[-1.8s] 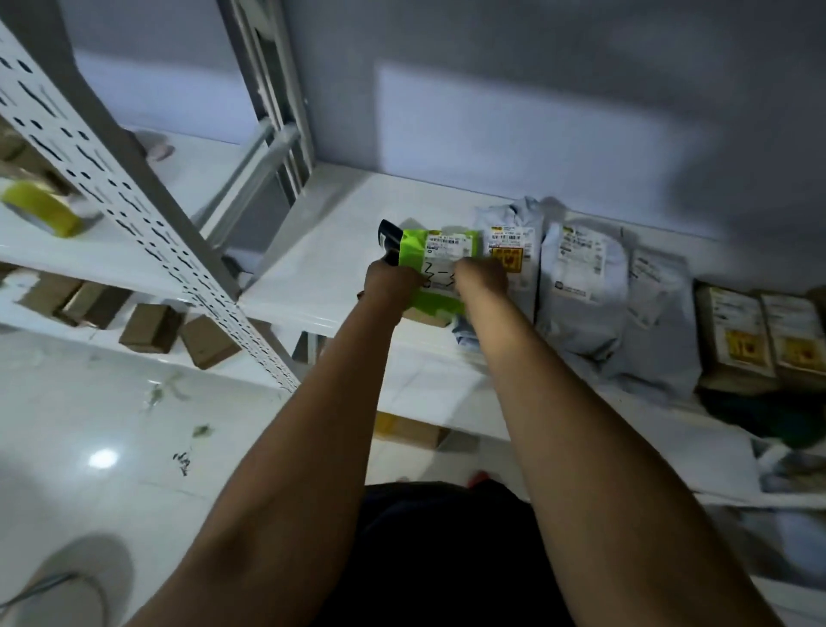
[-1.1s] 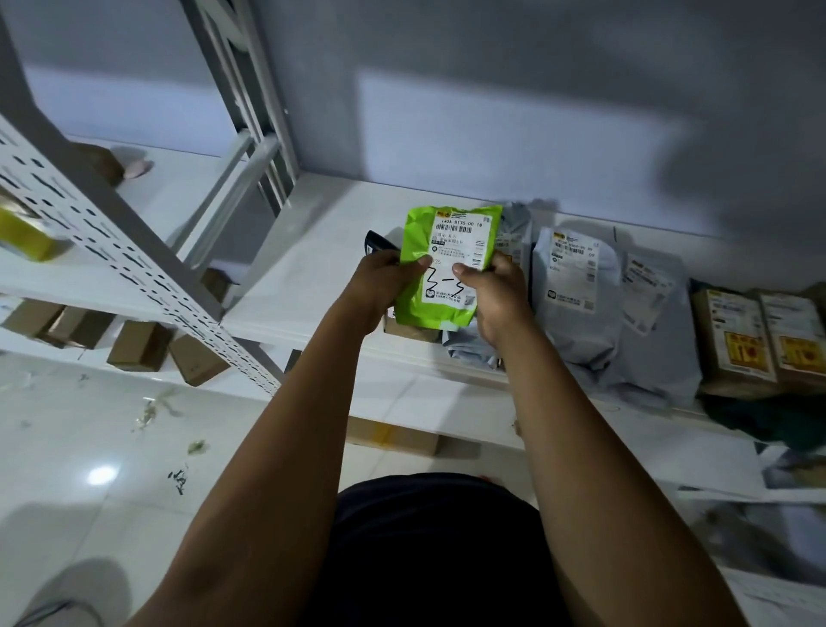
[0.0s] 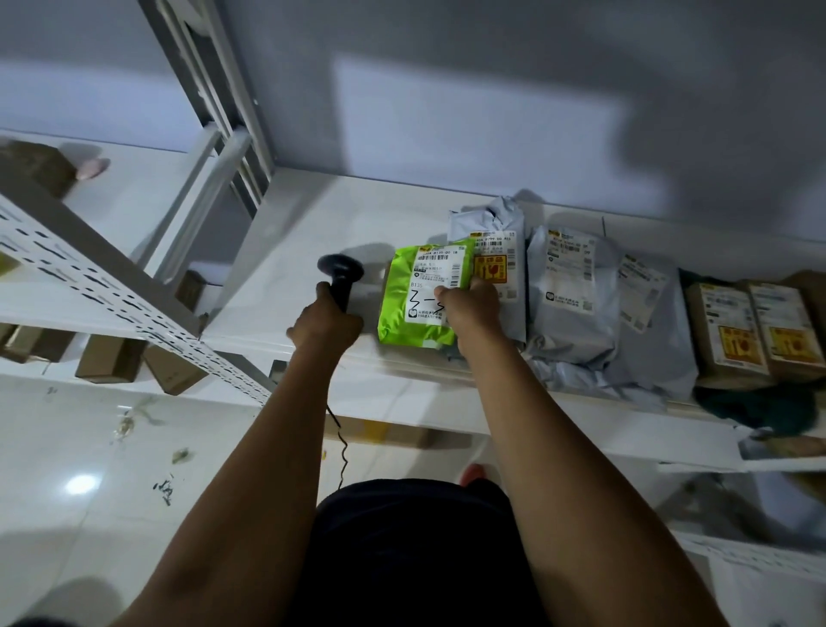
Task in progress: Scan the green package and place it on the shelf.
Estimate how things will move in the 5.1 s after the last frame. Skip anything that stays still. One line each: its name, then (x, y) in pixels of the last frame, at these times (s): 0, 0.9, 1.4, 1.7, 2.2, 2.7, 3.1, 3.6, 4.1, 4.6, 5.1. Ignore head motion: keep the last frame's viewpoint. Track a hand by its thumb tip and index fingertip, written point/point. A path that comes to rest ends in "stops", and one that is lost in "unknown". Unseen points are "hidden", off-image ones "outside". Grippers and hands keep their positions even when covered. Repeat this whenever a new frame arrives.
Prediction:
green plastic mailer package: (425, 295) (425, 291) (427, 290) (423, 292) (426, 287) (447, 250) (499, 229) hidden hidden hidden outside
black corded barcode scanner: (339, 287) (363, 265) (372, 274) (363, 257) (352, 274) (359, 295) stops
left hand: (346, 323)/(329, 302) (410, 227)/(395, 257) (416, 236)/(402, 264) (395, 226)/(386, 251) (379, 280)/(357, 283) (364, 229)/(357, 254) (479, 203)/(488, 199) unknown
right hand: (436, 290)/(446, 284) (429, 285)/(444, 282) (433, 290)/(445, 280) (429, 290)/(442, 280) (447, 282)/(464, 270) (459, 254)/(462, 241) (532, 214)/(513, 204) unknown

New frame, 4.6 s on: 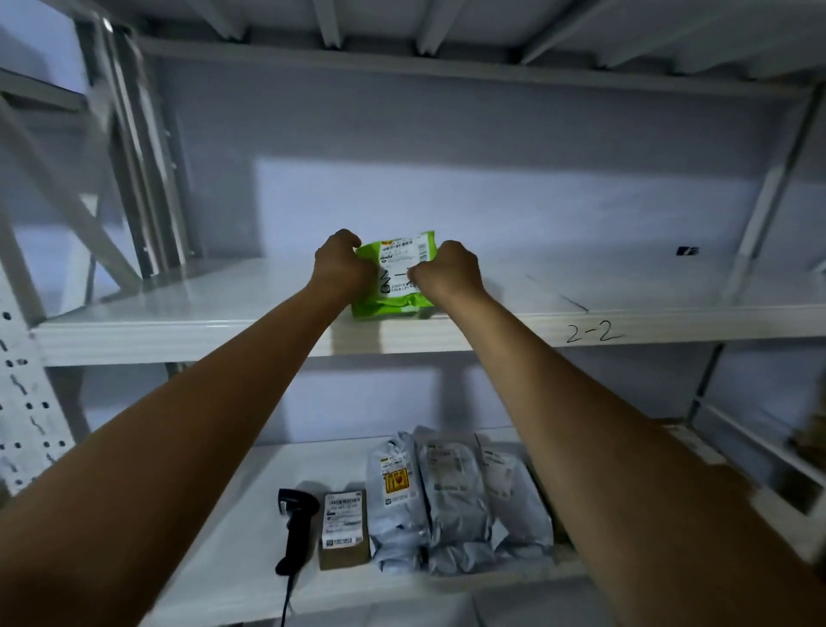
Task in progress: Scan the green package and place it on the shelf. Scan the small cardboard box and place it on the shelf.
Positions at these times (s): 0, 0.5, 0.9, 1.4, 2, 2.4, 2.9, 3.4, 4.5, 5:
green plastic mailer package: (394, 274) (409, 299) (401, 309) (389, 301) (395, 300) (404, 296) (398, 291) (401, 285) (401, 285) hidden
small cardboard box with white label: (343, 527) (343, 527) (343, 527) (343, 527) (343, 527) (343, 527) (343, 527) (343, 527) (349, 517) (340, 501)
left hand: (368, 261)/(360, 244) (398, 274)/(397, 284) (416, 294)/(423, 294) (408, 302)/(389, 279) (408, 298)/(386, 274) (397, 278)/(383, 262) (399, 289)/(381, 266) (347, 319)/(318, 295) (336, 517)/(333, 520) (335, 511)/(328, 508)
right hand: (418, 271)/(426, 268) (409, 249)/(418, 258) (389, 265)/(391, 294) (402, 288)/(402, 279) (411, 279)/(411, 279) (451, 262)/(444, 275) (437, 273)/(437, 283) (439, 321)/(467, 297) (355, 507)/(356, 505) (367, 504)/(360, 503)

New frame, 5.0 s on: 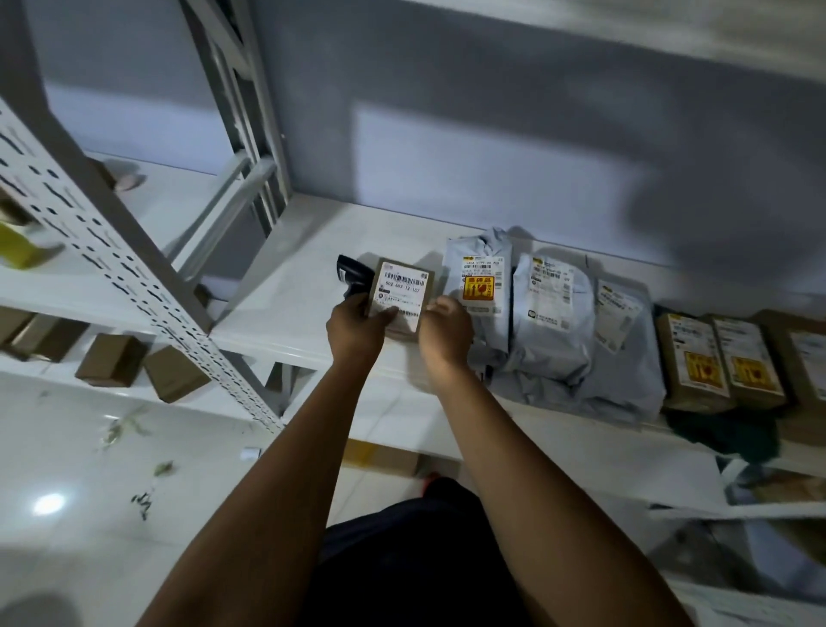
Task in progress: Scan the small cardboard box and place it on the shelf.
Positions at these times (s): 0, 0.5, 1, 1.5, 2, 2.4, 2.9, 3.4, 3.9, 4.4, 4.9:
black corded barcode scanner: (354, 281) (354, 281) (354, 278) (328, 247) (295, 256) (274, 262) (274, 255) (266, 238) (212, 235) (209, 244) (222, 256)
small cardboard box with white label: (400, 296) (388, 272) (402, 262) (410, 259) (392, 284) (378, 290) (371, 286) (377, 302) (377, 321) (367, 317) (359, 305)
left hand: (394, 310)/(385, 303) (352, 279)/(364, 298) (358, 309)/(346, 300) (330, 250)/(333, 258) (314, 238)/(324, 241) (300, 244)/(319, 248) (289, 244)/(303, 247) (284, 228)/(299, 227) (249, 217)/(267, 222) (237, 223)/(252, 230) (250, 233)/(268, 242)
right hand: (434, 315)/(425, 310) (395, 290)/(415, 291) (405, 277)/(428, 280) (418, 283)/(437, 285) (398, 303)/(415, 305) (388, 306)/(407, 311) (379, 306)/(400, 311) (387, 321)/(404, 323) (385, 337)/(402, 344) (378, 336)/(396, 338) (372, 328)/(393, 331)

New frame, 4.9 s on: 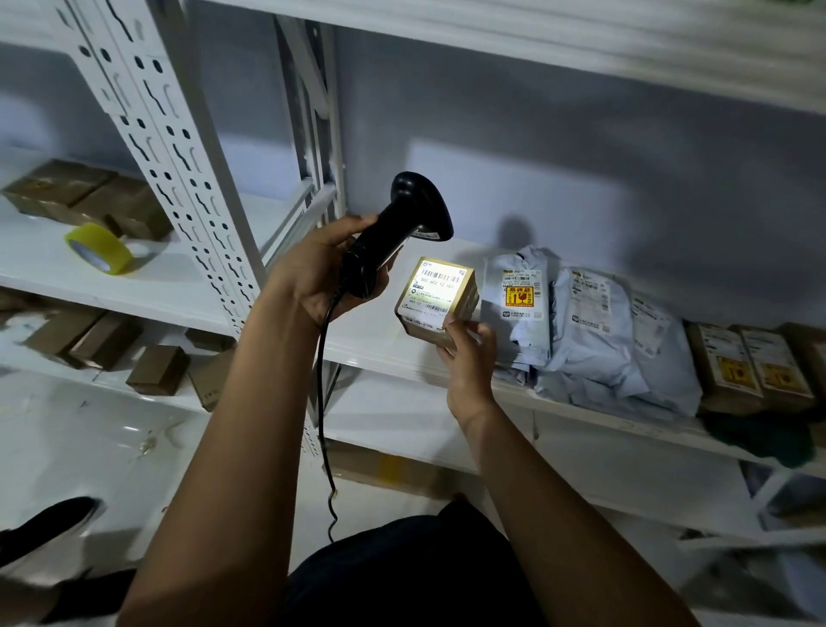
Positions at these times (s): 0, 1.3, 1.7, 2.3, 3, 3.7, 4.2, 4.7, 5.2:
black corded barcode scanner: (391, 233) (393, 282) (404, 288) (431, 304) stops
small cardboard box with white label: (436, 299) (474, 307) (481, 292) (479, 271) (546, 261) outside outside outside outside
left hand: (380, 226)/(404, 230) (403, 281)/(380, 286) (414, 295)/(400, 301) (448, 248)/(444, 278) (549, 254)/(546, 245) outside outside outside outside
right hand: (444, 321)/(459, 325) (490, 327)/(495, 325) (504, 304)/(500, 306) (511, 276)/(504, 282) (593, 298)/(583, 294) outside outside outside outside

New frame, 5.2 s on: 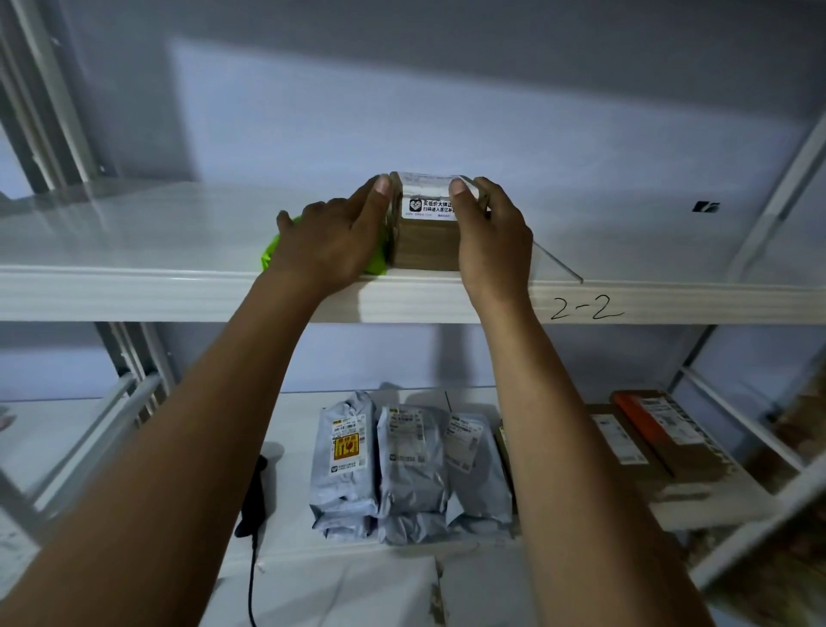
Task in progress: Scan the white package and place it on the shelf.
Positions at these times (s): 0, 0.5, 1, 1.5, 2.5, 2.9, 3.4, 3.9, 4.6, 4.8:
black corded barcode scanner: (254, 495) (254, 495) (254, 495) (254, 495) (227, 497) (216, 443) (220, 475) (225, 501) (225, 490) (225, 502)
small cardboard box with white label: (432, 221) (434, 245) stops
white mailer package with yellow fragile sticker: (345, 455) (345, 455) (345, 455) (329, 442) (285, 456) (285, 464) (276, 493) (291, 516) (307, 525) (303, 531)
left hand: (378, 181)/(378, 176) (321, 196)/(337, 202) (300, 467)/(300, 469) (332, 460)/(328, 478) (242, 518)/(221, 499) (232, 446)/(231, 449) (242, 472)/(241, 477) (248, 494)/(250, 499) (244, 487)/(248, 495) (251, 503)/(225, 492)
right hand: (460, 182)/(466, 182) (476, 196)/(524, 158) (361, 465)/(355, 448) (348, 473)/(370, 460) (303, 489)/(323, 480) (304, 502)/(326, 486) (290, 524)/(330, 501) (309, 550)/(343, 527) (324, 555)/(354, 532) (325, 561)/(352, 539)

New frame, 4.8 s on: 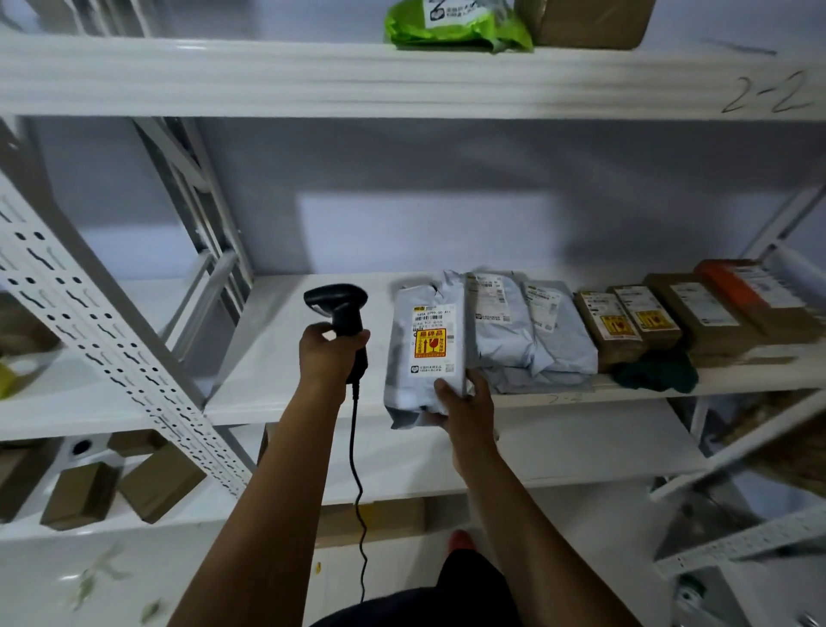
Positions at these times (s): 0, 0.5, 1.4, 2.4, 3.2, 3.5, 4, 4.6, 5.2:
black corded barcode scanner: (345, 328) (342, 340) (347, 323) (380, 349) (380, 349) (380, 349) (380, 349) (380, 349) hidden
white mailer package with yellow fragile sticker: (427, 346) (416, 318) (410, 277) (515, 252) (799, 146) outside outside outside outside
left hand: (366, 331)/(339, 323) (364, 339)/(343, 347) (365, 305)/(378, 320) (496, 324)/(473, 307) (741, 276)/(673, 236) (786, 49)/(744, 19) outside outside outside
right hand: (434, 384)/(453, 370) (429, 348)/(439, 336) (425, 311)/(431, 298) (532, 333)/(528, 304) (770, 293)/(751, 247) outside outside outside outside/(714, 2)

